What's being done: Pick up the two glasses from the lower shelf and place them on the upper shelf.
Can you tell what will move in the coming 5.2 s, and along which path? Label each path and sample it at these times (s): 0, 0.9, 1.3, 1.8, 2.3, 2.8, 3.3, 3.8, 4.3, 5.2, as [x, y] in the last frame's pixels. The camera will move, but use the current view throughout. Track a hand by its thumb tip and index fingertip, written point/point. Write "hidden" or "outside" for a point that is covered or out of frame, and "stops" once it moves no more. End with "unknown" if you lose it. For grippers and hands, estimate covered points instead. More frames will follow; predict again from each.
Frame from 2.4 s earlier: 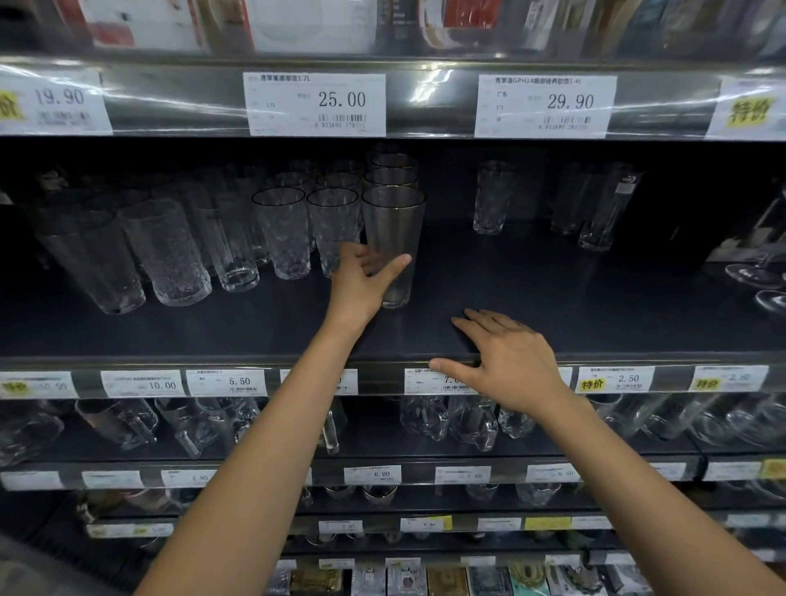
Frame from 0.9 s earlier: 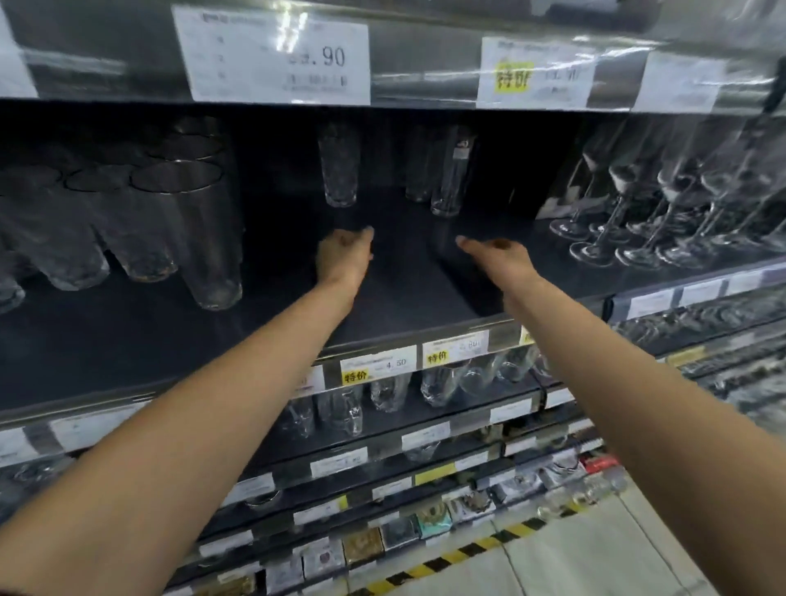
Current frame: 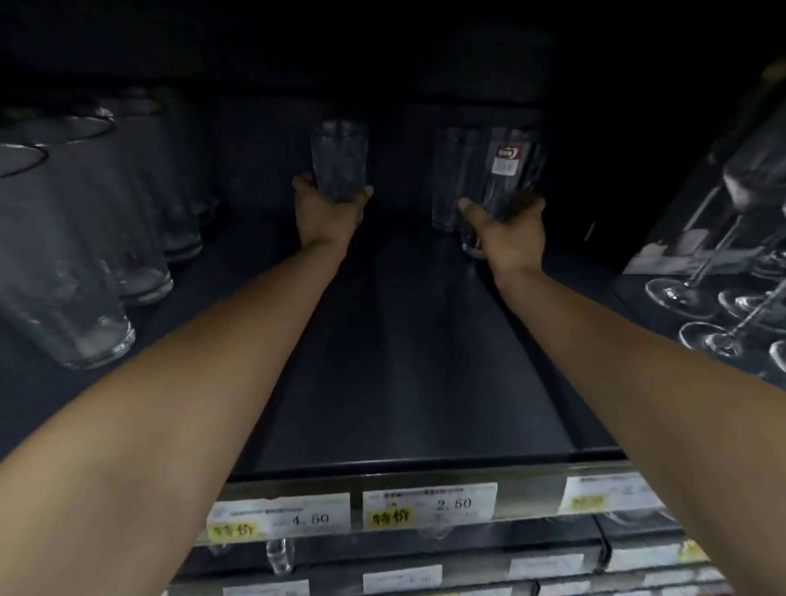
diamond-textured glass with gold rim: [340, 166] [357, 214] [353, 265] hidden hidden hidden hidden hidden hidden hidden
smooth straight glass with sticker: [500, 190] [531, 230] [541, 281] hidden hidden hidden hidden outside outside outside
left hand: [369, 189]/[322, 180] [396, 241]/[373, 233] [401, 271]/[386, 255] unknown
right hand: [458, 197]/[504, 194] [487, 246]/[517, 229] [503, 251]/[485, 284] unknown

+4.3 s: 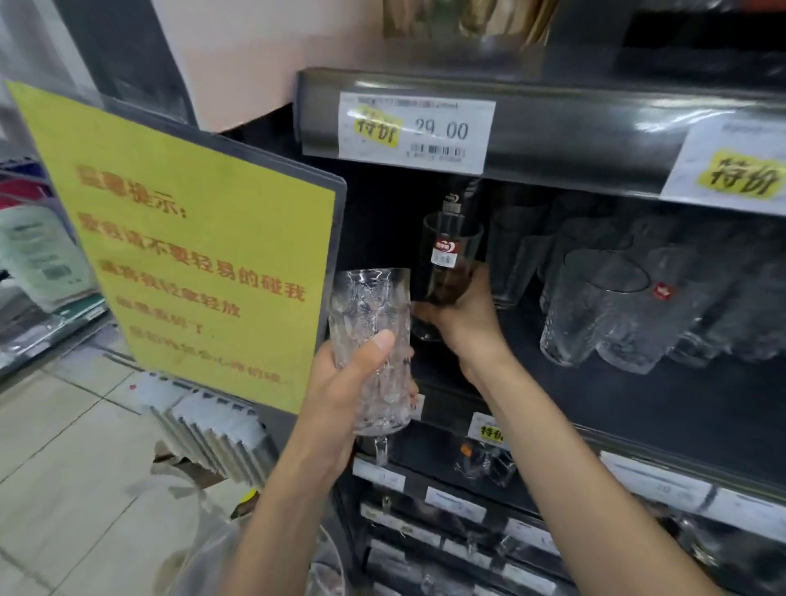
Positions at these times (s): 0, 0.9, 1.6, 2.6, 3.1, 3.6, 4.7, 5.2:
diamond-textured glass with gold rim: [373, 350] [352, 358] [353, 367] [344, 376] [342, 386] [346, 391] outside outside
smooth straight glass with sticker: [445, 275] [449, 247] [450, 245] [449, 243] [449, 244] [446, 252] stops
left hand: [395, 339]/[400, 338] [372, 352]/[385, 331] [374, 365]/[394, 351] [376, 372]/[387, 355] [367, 383]/[386, 366] [367, 390]/[388, 379] outside outside
right hand: [406, 306]/[447, 266] [427, 288]/[460, 273] [432, 283]/[462, 269] [433, 280]/[463, 262] [435, 280]/[461, 257] [437, 310]/[450, 300] outside outside

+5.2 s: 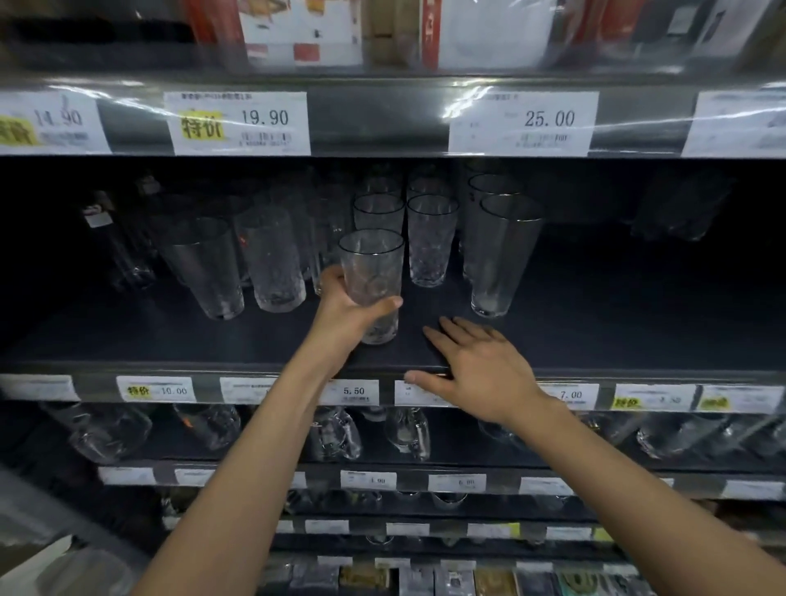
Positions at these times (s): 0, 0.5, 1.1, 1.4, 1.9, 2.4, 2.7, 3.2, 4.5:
diamond-textured glass with gold rim: [373, 285] [377, 276] [375, 267] [377, 265] stops
diamond-textured glass with gold rim: hidden hidden hidden hidden hidden hidden [699, 209] [699, 209] [726, 204]
left hand: [399, 304]/[358, 272] [400, 295]/[370, 269] [384, 286]/[361, 275] [384, 285]/[359, 267] [381, 286]/[355, 270] [353, 304]/[357, 299] [444, 305]/[459, 302] [680, 335]/[697, 333] [686, 212]/[634, 198]
right hand: [410, 372]/[426, 324] [409, 372]/[427, 322] [409, 372]/[426, 323] [410, 371]/[427, 322] [410, 371]/[427, 322] [425, 350]/[432, 330] [571, 353]/[557, 339] [781, 350]/[778, 350] [719, 209]/[735, 204]

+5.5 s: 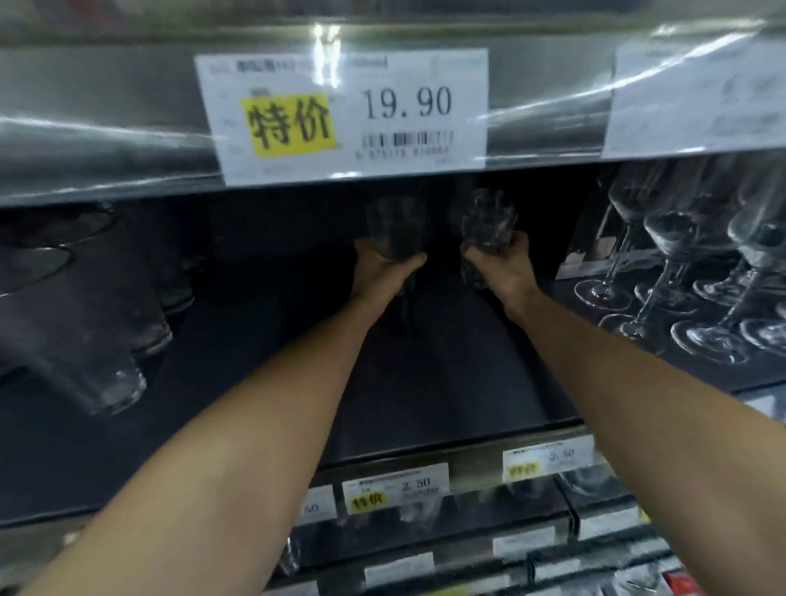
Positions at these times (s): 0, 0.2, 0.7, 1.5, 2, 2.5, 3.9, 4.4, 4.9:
tapered hammered glass: [397, 240] [388, 257] [357, 310] outside hidden outside outside outside outside
diamond-textured glass with gold rim: [486, 236] [495, 254] [511, 299] outside hidden outside outside outside outside
left hand: [428, 257]/[385, 241] [426, 273]/[384, 264] [395, 310]/[376, 302] unknown
right hand: [460, 246]/[496, 234] [465, 261]/[496, 248] [486, 299]/[481, 292] unknown

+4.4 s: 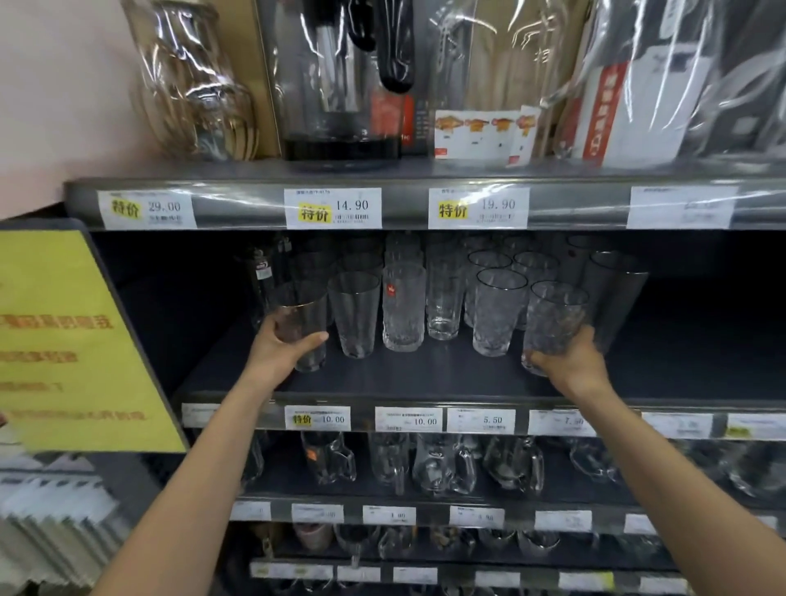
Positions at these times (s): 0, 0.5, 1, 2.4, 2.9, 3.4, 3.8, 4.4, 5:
diamond-textured glass with gold rim: [551, 327] [550, 318] [548, 315] stops
left hand: [326, 335]/[297, 316] [325, 328]/[283, 323] [319, 325]/[293, 317] [316, 333]/[290, 323] [402, 351]/[405, 350] [594, 383]/[543, 370] [578, 387]/[537, 377] [590, 379]/[543, 373] [581, 385]/[542, 373]
right hand: [530, 353]/[567, 335] [528, 345]/[559, 332] [531, 343]/[562, 333] [535, 342]/[562, 332] [573, 349]/[576, 345] [629, 345]/[633, 333] [599, 351]/[607, 317] [600, 354]/[602, 320] [593, 355]/[595, 327]

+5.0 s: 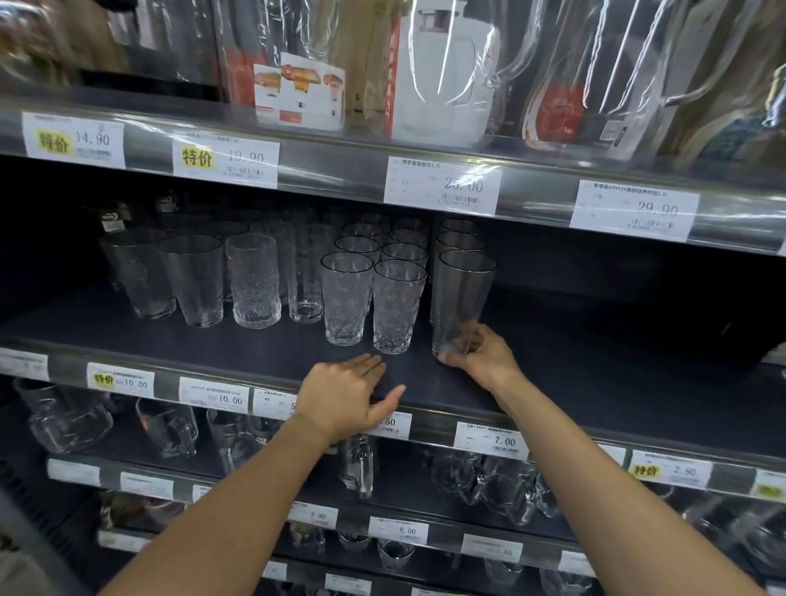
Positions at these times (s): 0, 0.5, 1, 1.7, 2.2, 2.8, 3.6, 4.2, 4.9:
left hand: [398, 384]/[377, 369] [397, 384]/[377, 370] [397, 384]/[377, 368] [398, 383]/[376, 369] [397, 387]/[377, 378] [342, 258]/[350, 252] [356, 268]/[344, 259] [356, 275]/[350, 270] [355, 275]/[349, 269]
right hand: [439, 359]/[456, 331] [431, 355]/[448, 331] [430, 357]/[449, 331] [433, 355]/[451, 331] [433, 356]/[451, 331] [415, 290]/[415, 287] [405, 271]/[409, 266] [394, 274]/[398, 272] [391, 275]/[393, 267]

